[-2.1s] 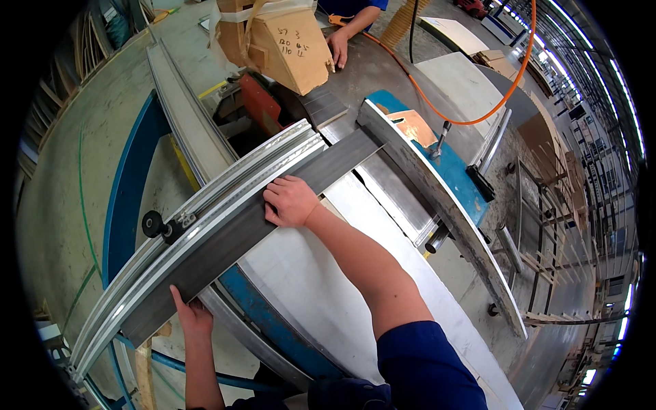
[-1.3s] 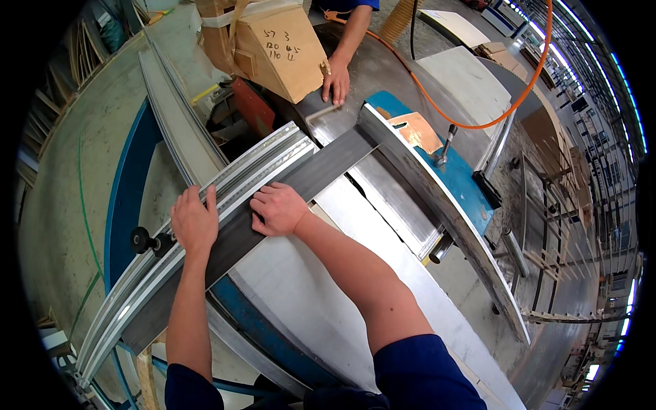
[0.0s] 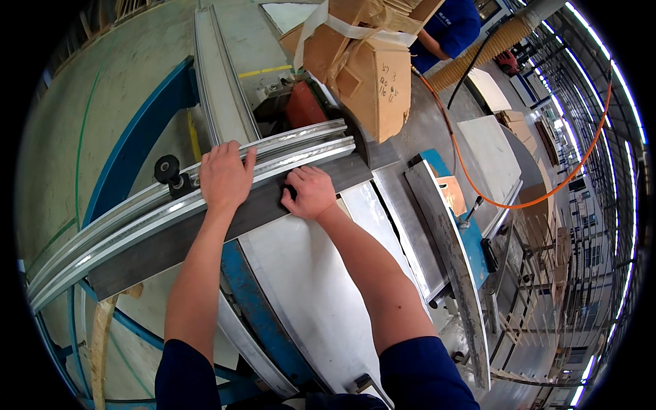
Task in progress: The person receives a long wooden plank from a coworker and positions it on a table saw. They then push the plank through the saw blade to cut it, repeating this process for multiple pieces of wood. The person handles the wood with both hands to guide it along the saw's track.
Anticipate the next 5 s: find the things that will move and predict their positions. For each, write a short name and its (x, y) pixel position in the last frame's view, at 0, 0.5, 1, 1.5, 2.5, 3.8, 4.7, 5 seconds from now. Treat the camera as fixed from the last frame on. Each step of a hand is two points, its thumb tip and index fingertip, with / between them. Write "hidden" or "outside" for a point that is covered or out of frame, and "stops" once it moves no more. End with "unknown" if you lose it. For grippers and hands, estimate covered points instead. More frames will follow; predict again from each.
long dark wooden plank: (249, 213) (236, 248) (244, 248) (271, 241) (272, 242) (270, 205) (257, 216) (260, 238)
sliding saw table with aluminum crosscut fence: (207, 184) (209, 212) (225, 218) (228, 220) (228, 220) (219, 179) (208, 189) (216, 208)
left hand: (252, 149)/(236, 153) (204, 299)/(207, 303) (141, 287)/(149, 282) (168, 276)/(180, 275) (167, 279)/(182, 274) (244, 155)/(228, 152) (255, 157)/(238, 157) (240, 244)/(228, 223)
right hand: (287, 189)/(292, 186) (298, 217)/(304, 214) (266, 245)/(274, 243) (293, 228)/(300, 227) (301, 229)/(308, 227) (283, 195)/(290, 193) (292, 194)/(298, 191) (303, 215)/(308, 213)

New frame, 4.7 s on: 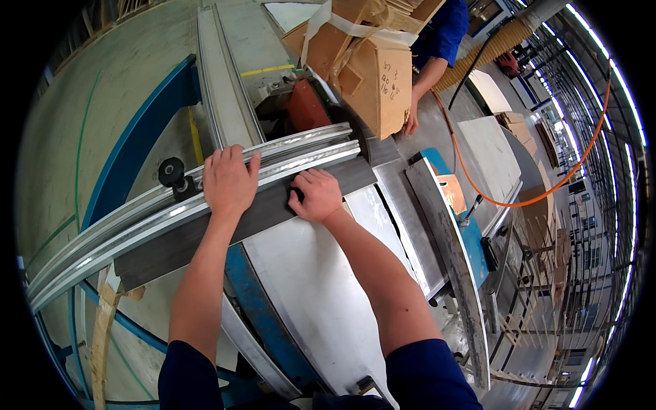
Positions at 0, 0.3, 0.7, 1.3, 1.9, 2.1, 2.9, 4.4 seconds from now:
long dark wooden plank: (258, 213) (261, 235) (261, 245) (279, 235) (290, 230) (290, 229) (306, 229) (266, 191)
sliding saw table with aluminum crosscut fence: (210, 186) (218, 204) (223, 213) (223, 213) (223, 213) (223, 213) (228, 215) (207, 168)
left hand: (257, 155)/(240, 154) (241, 240)/(229, 219) (158, 316)/(133, 294) (190, 300)/(159, 280) (189, 283)/(165, 271) (187, 279)/(162, 271) (257, 188)/(241, 187) (254, 138)/(238, 139)
right hand: (293, 192)/(299, 189) (304, 213)/(309, 210) (300, 226)/(308, 225) (294, 225)/(300, 226) (302, 223)/(311, 223) (304, 224)/(313, 222) (308, 221)/(318, 221) (297, 173)/(303, 170)

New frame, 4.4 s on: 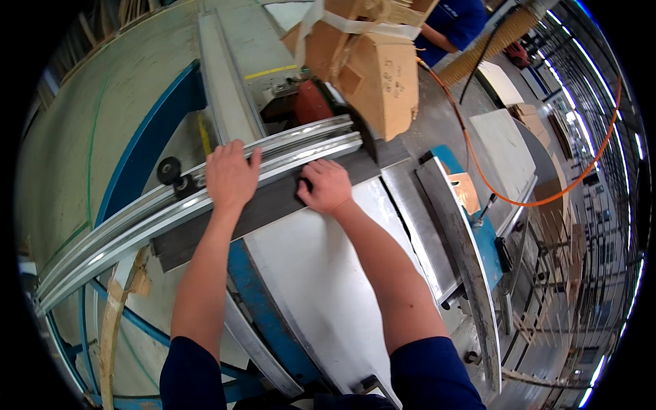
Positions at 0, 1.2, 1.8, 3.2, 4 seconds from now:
long dark wooden plank: (273, 202) (307, 246) (328, 234) (334, 237) (319, 205)
sliding saw table with aluminum crosscut fence: (211, 180) (233, 230) (235, 230) (240, 231) (226, 193)
left hand: (257, 149)/(240, 151) (224, 310)/(198, 287) (245, 298)/(223, 275) (278, 211)/(262, 198) (265, 162)/(246, 163)
right hand: (303, 182)/(309, 178) (287, 252)/(294, 250) (304, 243)/(310, 241) (316, 243)/(324, 239) (299, 205)/(305, 202)

